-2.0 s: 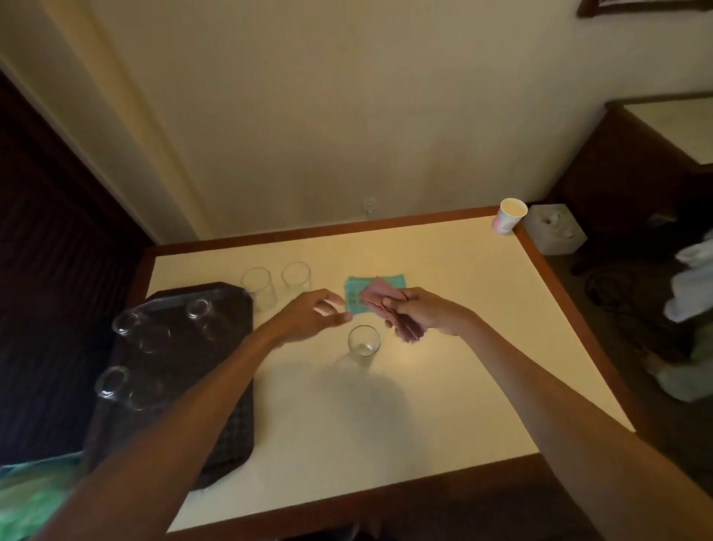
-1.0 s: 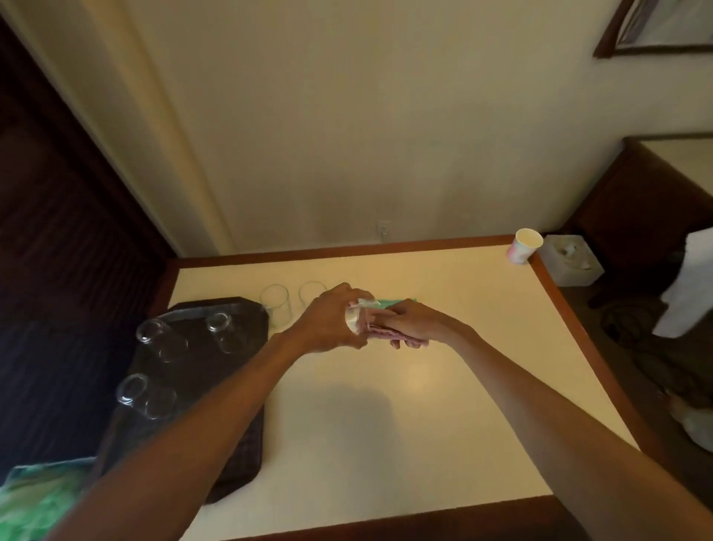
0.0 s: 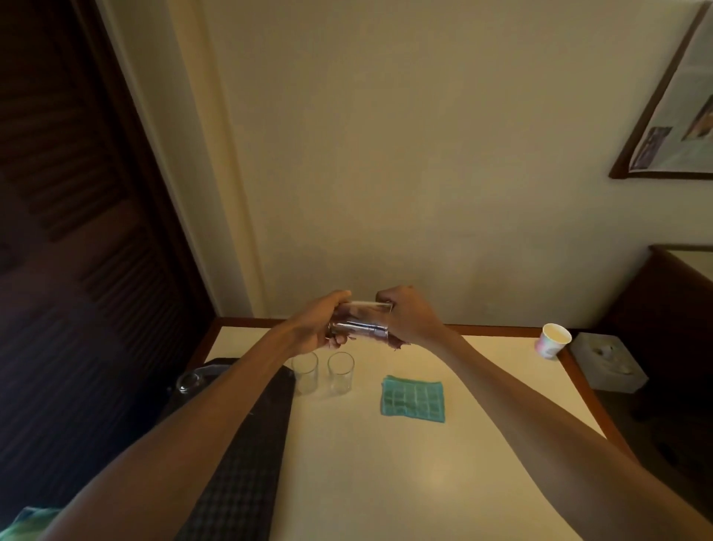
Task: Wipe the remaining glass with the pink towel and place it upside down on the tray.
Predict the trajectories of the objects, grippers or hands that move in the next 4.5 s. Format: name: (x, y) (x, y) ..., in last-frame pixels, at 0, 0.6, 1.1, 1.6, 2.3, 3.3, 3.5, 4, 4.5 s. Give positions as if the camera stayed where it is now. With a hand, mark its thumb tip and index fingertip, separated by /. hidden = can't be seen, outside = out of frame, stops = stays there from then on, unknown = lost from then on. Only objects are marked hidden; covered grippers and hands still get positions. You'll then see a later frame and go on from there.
pink towel: (368, 327) (370, 318) (358, 307) (346, 306) (339, 300) (288, 309) (254, 294) (258, 289) (250, 297)
clear drinking glass: (361, 319) (368, 307) (354, 310) (341, 305) (333, 301) (268, 294) (242, 291) (241, 280) (228, 282)
left hand: (348, 292)/(357, 320) (345, 279)/(347, 298) (342, 287)/(348, 302) (332, 268)/(344, 289) (334, 270)/(346, 288) (265, 252)/(265, 268) (246, 240)/(264, 268) (235, 232)/(254, 257) (221, 240)/(228, 256)
right hand: (374, 311)/(386, 321) (360, 297)/(362, 314) (374, 298)/(379, 299) (371, 285)/(370, 296) (369, 284)/(368, 290) (285, 286)/(278, 314) (278, 285)/(284, 292) (277, 275)/(279, 293) (254, 285)/(238, 311)

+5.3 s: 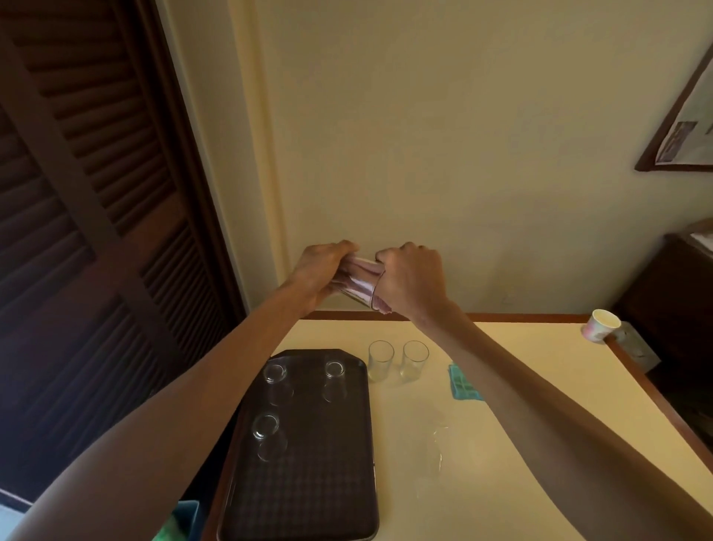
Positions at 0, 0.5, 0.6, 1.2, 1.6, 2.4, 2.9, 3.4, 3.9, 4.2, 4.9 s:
pink towel: (362, 281) (366, 278) (367, 278) (366, 300) (397, 360) (397, 393) (411, 387) (466, 349) (471, 353) (470, 357) (442, 340)
clear drinking glass: (359, 280) (361, 274) (364, 274) (364, 289) (330, 325) (335, 425) (333, 434) stops
clear drinking glass: (413, 360) (413, 360) (413, 360) (413, 360) (413, 360) (413, 360) (413, 360) (413, 360) (416, 357) (432, 338) (424, 318)
left hand: (356, 249)/(355, 261) (352, 230)/(360, 256) (351, 229)/(356, 254) (350, 254)/(351, 267) (326, 297)/(316, 297) (345, 431)/(345, 403) (352, 407)/(344, 390) (411, 357)/(401, 338) (427, 364)/(413, 343) (444, 341)/(425, 322) (437, 321)/(419, 300)
right hand: (359, 268)/(389, 279) (379, 261)/(393, 272) (383, 272)/(392, 276) (362, 280)/(371, 314) (398, 337)/(398, 354) (402, 386)/(400, 383) (391, 367)/(397, 381) (448, 335)/(450, 343) (476, 337)/(473, 344) (473, 344)/(466, 347) (450, 327)/(437, 324)

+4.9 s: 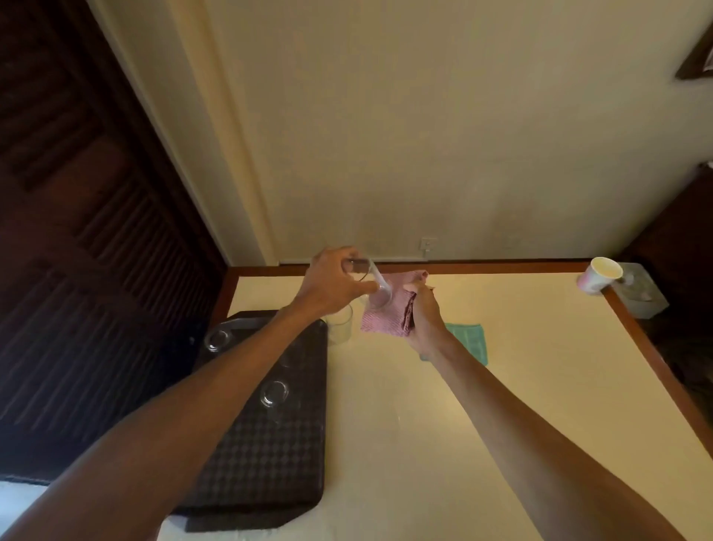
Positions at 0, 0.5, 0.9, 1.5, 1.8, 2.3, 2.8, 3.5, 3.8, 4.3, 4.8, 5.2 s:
pink towel: (392, 305) (377, 268) (331, 274) (319, 248) (310, 226) (303, 250) (350, 215) (371, 199) (357, 226) (374, 191) (360, 167) (343, 218)
clear drinking glass: (369, 280) (331, 248) (320, 255) (316, 253) (308, 238) (308, 227) (334, 210) (363, 208) (347, 193) (364, 194) (348, 193) (339, 181)
left hand: (381, 284)/(364, 258) (331, 238)/(330, 237) (315, 219)/(350, 230) (301, 210)/(342, 214) (286, 187)/(326, 208) (285, 178)/(320, 204) (322, 151)/(344, 179) (342, 155)/(364, 176) (333, 141)/(338, 179) (337, 135)/(382, 162) (317, 148)/(351, 167) (324, 124)/(348, 156)
right hand: (402, 289)/(388, 286) (386, 248)/(372, 271) (306, 232)/(325, 228) (315, 212)/(327, 204) (290, 208)/(331, 177) (307, 217)/(297, 220) (366, 165)/(325, 203) (384, 144)/(342, 183) (368, 169)/(332, 197) (397, 135)/(345, 175) (357, 135)/(363, 146) (366, 150)/(325, 188)

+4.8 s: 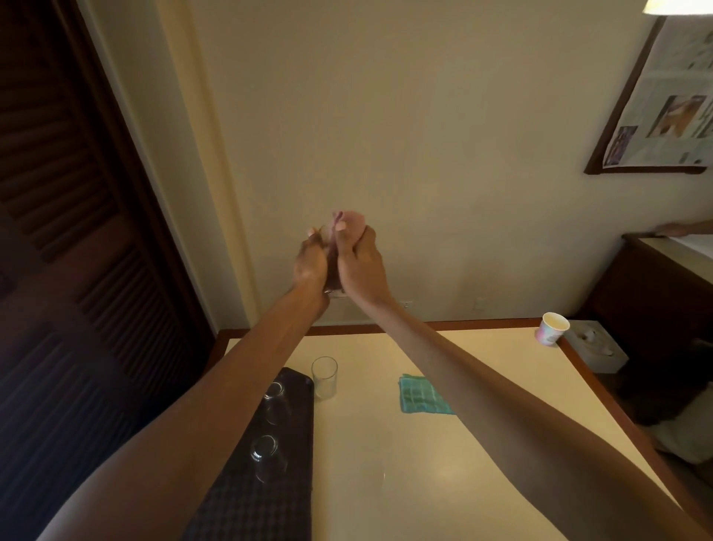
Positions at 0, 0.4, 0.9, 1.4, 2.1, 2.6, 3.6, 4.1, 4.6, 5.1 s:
pink towel: (344, 243) (331, 279) (338, 249) (327, 237) (322, 223) (314, 266) (326, 225) (326, 237) (330, 262) (339, 248)
clear drinking glass: (335, 261) (329, 252) (331, 250) (320, 256) (315, 245) (313, 238) (321, 243) (320, 236) (320, 233) (326, 240)
left hand: (312, 230)/(337, 242) (318, 215)/(335, 235) (316, 206)/(348, 236) (309, 225)/(336, 235) (302, 215)/(333, 227) (299, 205)/(319, 231) (304, 220)/(335, 228) (303, 206)/(324, 233) (314, 199)/(322, 218) (333, 202)/(341, 227)
right hand: (341, 222)/(345, 228) (348, 231)/(318, 258) (351, 206)/(327, 238) (317, 226)/(336, 218) (315, 210)/(331, 212) (323, 226)/(308, 249) (326, 195)/(332, 212) (320, 214)/(315, 234) (344, 209)/(315, 237) (349, 200)/(329, 233)

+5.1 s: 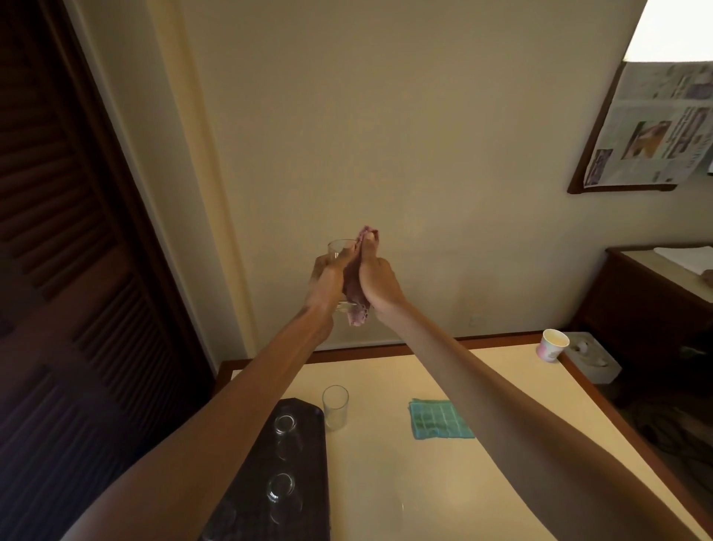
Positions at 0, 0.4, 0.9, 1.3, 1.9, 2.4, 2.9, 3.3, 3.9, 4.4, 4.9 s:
pink towel: (358, 281) (353, 316) (366, 301) (377, 307) (379, 318) (403, 351) (456, 386) (515, 432) (506, 454) (488, 418) (470, 388)
clear drinking glass: (345, 274) (343, 276) (345, 285) (346, 288) (348, 304) (367, 343) (421, 360) (471, 437) (461, 477) (461, 484) (461, 484)
left hand: (354, 239)/(358, 260) (345, 249)/(316, 247) (334, 255)/(329, 280) (341, 263)/(329, 275) (337, 277)/(333, 294) (369, 322)/(351, 315) (404, 330)/(389, 348) (460, 416)/(436, 415) (470, 485)/(444, 460) (461, 403)/(464, 414) (462, 365)/(461, 370)
right hand: (367, 236)/(346, 267) (371, 270)/(333, 303) (377, 259)/(355, 281) (373, 264)/(351, 296) (379, 277)/(359, 310) (383, 316)/(369, 350) (450, 342)/(445, 371) (509, 394)/(502, 415) (495, 420)/(495, 437) (480, 396)/(479, 397) (474, 371)/(470, 373)

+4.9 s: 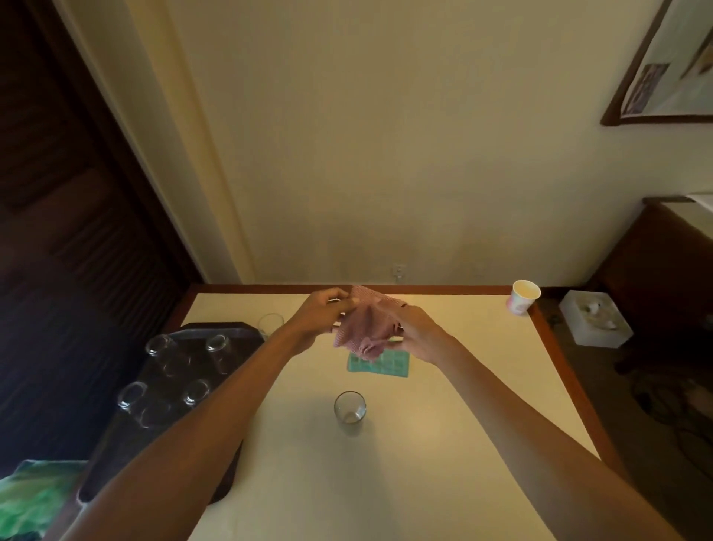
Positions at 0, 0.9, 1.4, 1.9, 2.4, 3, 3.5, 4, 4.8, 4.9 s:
pink towel: (365, 323) (354, 315) (356, 313) (362, 331) (376, 368) (367, 411) (368, 383) (373, 323) (353, 310) (353, 305)
clear drinking glass: (351, 412) (351, 412) (351, 412) (351, 412) (351, 412) (343, 413) (338, 379) (338, 314) (350, 305) (352, 301)
left hand: (358, 300)/(359, 305) (337, 322)/(338, 298) (335, 321)/(335, 311) (349, 318)/(350, 316) (344, 403)/(335, 367) (359, 434)/(343, 403) (346, 407)/(337, 371) (342, 320)/(336, 293) (331, 273)/(342, 287) (330, 269)/(343, 284)
right hand: (372, 307)/(375, 310) (360, 328)/(364, 313) (360, 322)/(374, 313) (356, 338)/(358, 335) (372, 374)/(370, 373) (358, 395)/(368, 425) (354, 371)/(377, 399) (366, 314)/(355, 318) (340, 293)/(361, 310) (340, 288)/(362, 307)

